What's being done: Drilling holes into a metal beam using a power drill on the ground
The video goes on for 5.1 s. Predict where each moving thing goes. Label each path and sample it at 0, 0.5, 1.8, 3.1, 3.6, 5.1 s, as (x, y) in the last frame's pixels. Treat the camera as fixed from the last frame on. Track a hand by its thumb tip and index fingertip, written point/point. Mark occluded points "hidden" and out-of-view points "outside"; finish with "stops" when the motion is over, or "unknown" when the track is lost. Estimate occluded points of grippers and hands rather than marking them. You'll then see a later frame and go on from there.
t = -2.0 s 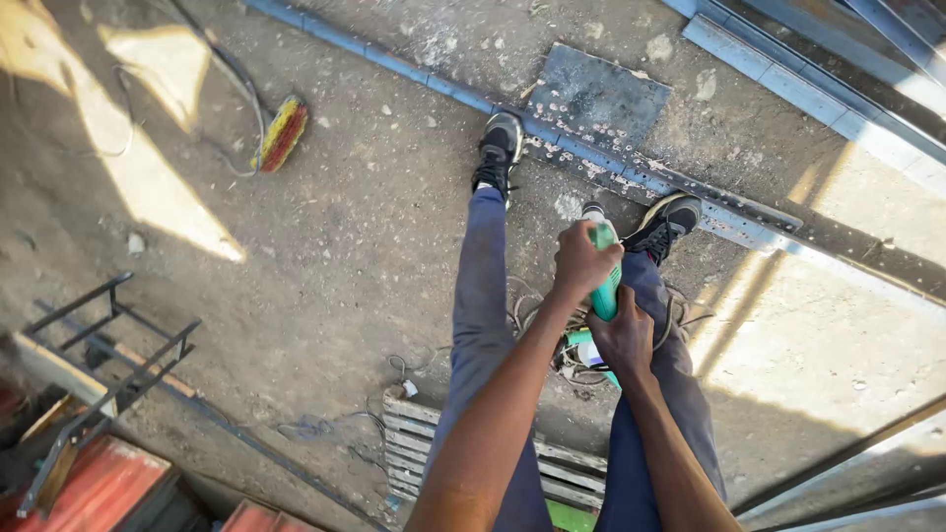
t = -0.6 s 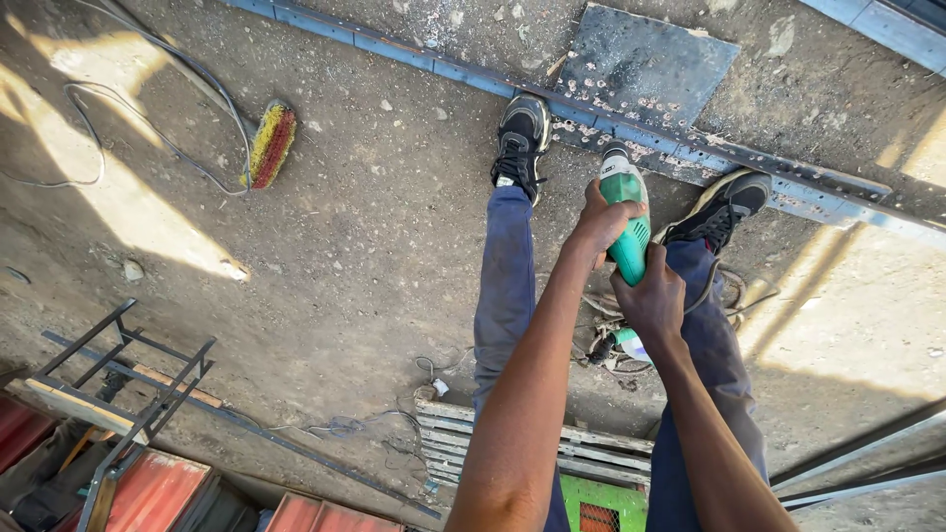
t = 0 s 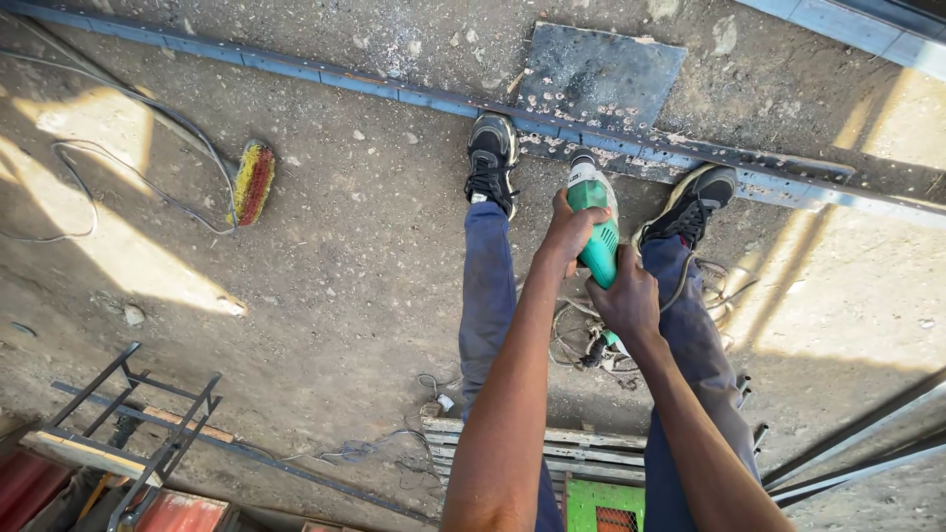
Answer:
left hand: (618, 210)/(570, 189) (629, 198)/(577, 183) (578, 210)/(587, 208) (589, 211)/(609, 201) (590, 211)/(609, 199) (587, 198)/(595, 198)
right hand: (594, 281)/(616, 257) (613, 275)/(630, 251) (580, 288)/(598, 262) (588, 279)/(612, 257) (590, 277)/(617, 258) (601, 277)/(602, 258)

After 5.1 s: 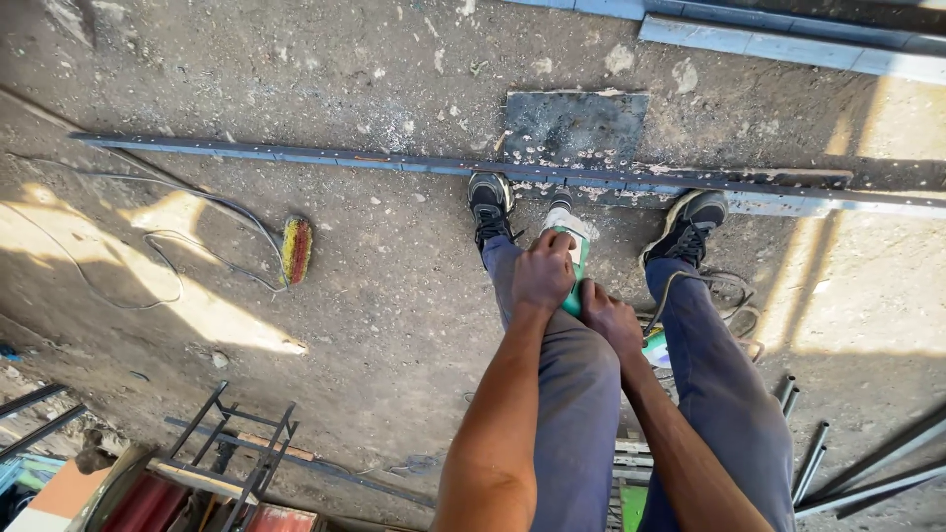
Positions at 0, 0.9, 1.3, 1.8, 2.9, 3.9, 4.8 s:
right hand: (590, 314)/(589, 296) (576, 312)/(579, 297) (581, 305)/(583, 292) (582, 312)/(583, 298) (577, 314)/(587, 301) (581, 313)/(586, 298) (596, 294)/(597, 295)

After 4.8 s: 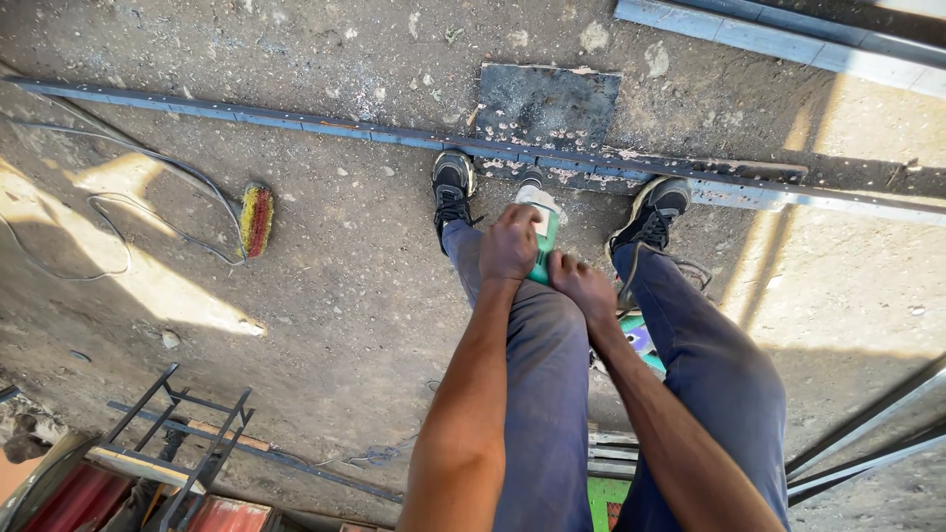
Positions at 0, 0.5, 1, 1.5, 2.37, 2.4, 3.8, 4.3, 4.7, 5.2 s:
green and silver power drill: (538, 231) (538, 256) (504, 250) (487, 224) (490, 222) (490, 222) (484, 224) (488, 226) (499, 223) (508, 215)
left hand: (530, 223)/(538, 222) (527, 225)/(527, 223) (495, 228)/(498, 216) (472, 213)/(484, 203) (474, 212)/(490, 203) (474, 212)/(490, 203) (459, 214)/(477, 206) (508, 236)/(500, 230) (516, 223)/(512, 221) (509, 205)/(509, 202)
right hand: (563, 269)/(563, 270) (543, 306)/(555, 286) (509, 300)/(523, 275) (486, 283)/(503, 260) (488, 285)/(507, 266) (488, 285)/(507, 267) (480, 291)/(497, 268) (492, 299)/(505, 270) (504, 294)/(520, 266) (522, 282)/(530, 257)

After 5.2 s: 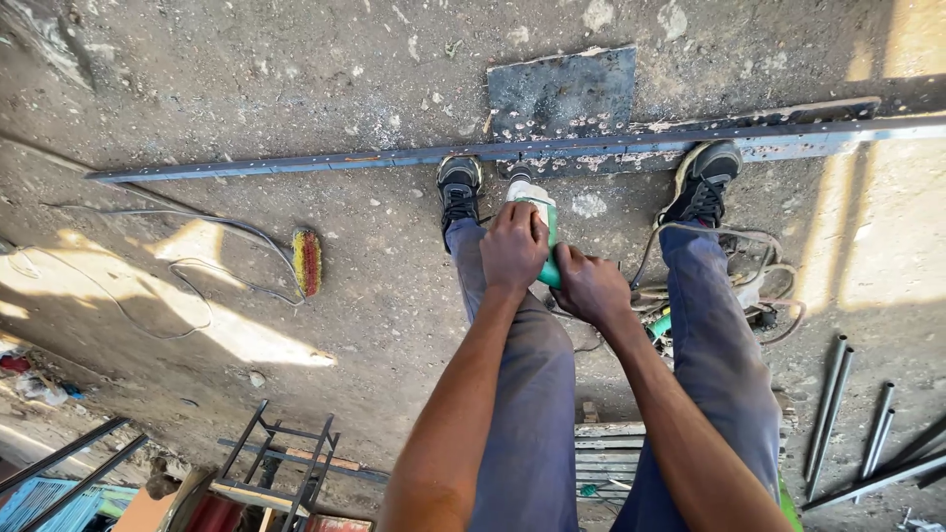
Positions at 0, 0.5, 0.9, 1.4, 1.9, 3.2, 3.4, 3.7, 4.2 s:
green and silver power drill: (535, 226) (522, 224) (514, 222) (514, 222) (520, 219) stops
left hand: (533, 217)/(534, 213) (516, 230)/(522, 224) (505, 227)/(514, 224) (510, 228)/(516, 228) (515, 222)/(522, 221) stops
right hand: (562, 290)/(566, 264) (553, 274)/(552, 265) (545, 275)/(544, 265) (540, 280)/(540, 266) (553, 275)/(548, 259) stops

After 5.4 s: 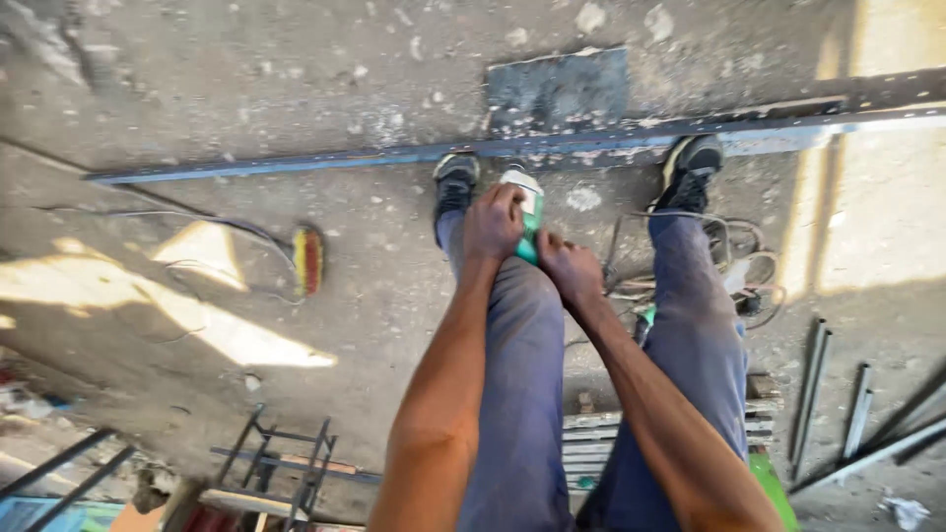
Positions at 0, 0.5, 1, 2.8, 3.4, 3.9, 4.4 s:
green and silver power drill: (523, 211) (578, 307) (502, 321) (555, 299) (560, 298) (553, 300) (553, 301)
long blue-grey metal beam: (590, 140) (590, 140) (590, 140) (590, 140) (635, 113) (639, 149) (667, 165)
left hand: (516, 201)/(523, 198) (543, 275)/(538, 279) (495, 271)/(502, 272) (560, 274)/(540, 269) (560, 281)/(541, 267) (552, 282)/(537, 268) (551, 284)/(533, 269)
right hand: (549, 257)/(545, 243) (595, 371)/(610, 346) (504, 389)/(526, 350) unknown

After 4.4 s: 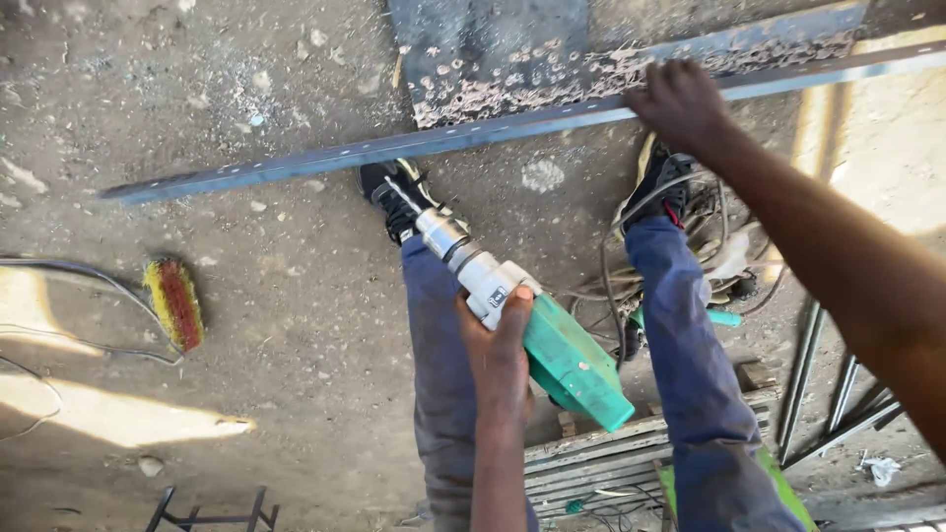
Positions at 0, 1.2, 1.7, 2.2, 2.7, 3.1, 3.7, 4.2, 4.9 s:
green and silver power drill: (528, 321) (531, 306) (522, 311) (534, 303) (522, 292) (557, 255) (439, 198) (439, 188) (435, 183)
long blue-grey metal beam: (658, 100) (692, 62) (744, 46) stops
left hand: (523, 294)/(488, 273) (524, 279)/(494, 265) (519, 277)/(486, 261) (462, 249)/(464, 243) (470, 220)/(469, 226) (526, 183)/(527, 202) (405, 128)/(429, 141) (409, 125)/(437, 136) (403, 123)/(434, 134)
right hand: (654, 110)/(634, 94) (682, 63)/(695, 53) (569, 207)/(562, 200) (632, 346)/(613, 327) (535, 398)/(548, 344) (584, 354)/(605, 294) (463, 270)/(480, 189) (461, 262)/(478, 185) (462, 258)/(473, 182)

